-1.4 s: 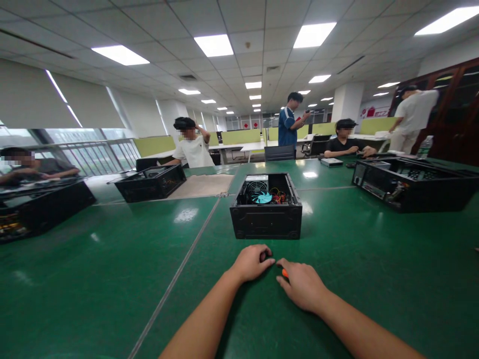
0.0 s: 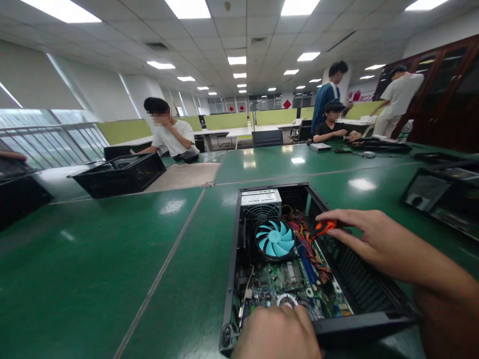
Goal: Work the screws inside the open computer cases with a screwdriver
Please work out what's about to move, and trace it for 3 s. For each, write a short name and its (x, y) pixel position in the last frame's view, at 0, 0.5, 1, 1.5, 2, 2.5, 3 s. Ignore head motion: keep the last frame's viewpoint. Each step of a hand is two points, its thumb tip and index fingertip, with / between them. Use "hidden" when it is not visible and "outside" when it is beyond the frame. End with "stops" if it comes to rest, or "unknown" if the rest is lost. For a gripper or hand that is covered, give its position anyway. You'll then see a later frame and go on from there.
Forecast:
open black computer case with turquoise fan: (299, 269) (303, 273) (310, 272) (314, 275) (316, 274) (309, 264) (309, 264)
orange and black screwdriver: (320, 229) (306, 241) (279, 242) (260, 251) (263, 247) hidden hidden
left hand: (303, 338)/(299, 324) (301, 344)/(299, 331) (309, 351)/(302, 337) (310, 341)/(309, 339) (310, 334)/(303, 334) unknown
right hand: (330, 230)/(315, 220) (310, 242)/(300, 237) (287, 243)/(272, 241) (271, 252)/(256, 251) (258, 255)/(262, 249) unknown

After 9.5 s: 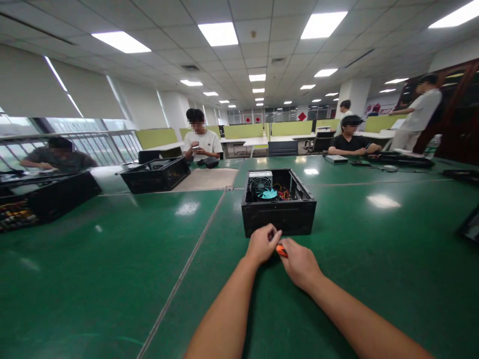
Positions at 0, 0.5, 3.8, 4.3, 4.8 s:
open black computer case with turquoise fan: (278, 202) (278, 202) hidden hidden (289, 267)
orange and black screwdriver: (281, 250) (284, 264) (258, 274) hidden hidden
left hand: (281, 233)/(277, 233) (287, 253)/(283, 250) unknown
right hand: (280, 254)/(277, 248) (275, 261)/(282, 256) (254, 285)/(256, 274) unknown

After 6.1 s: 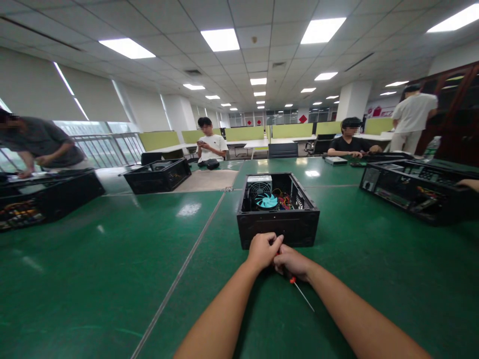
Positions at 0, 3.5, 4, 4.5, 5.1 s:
open black computer case with turquoise fan: (277, 209) hidden (295, 208) stops
orange and black screwdriver: (294, 282) hidden hidden hidden (292, 267)

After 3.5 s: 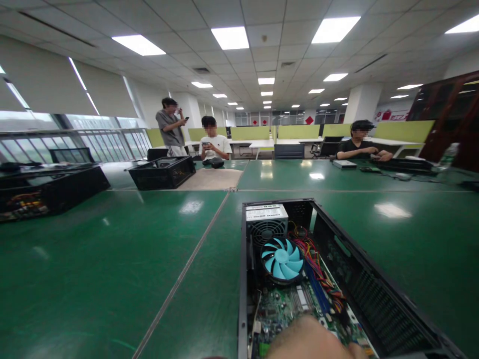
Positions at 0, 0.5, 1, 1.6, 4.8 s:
orange and black screwdriver: hidden hidden hidden (300, 279) (323, 229)

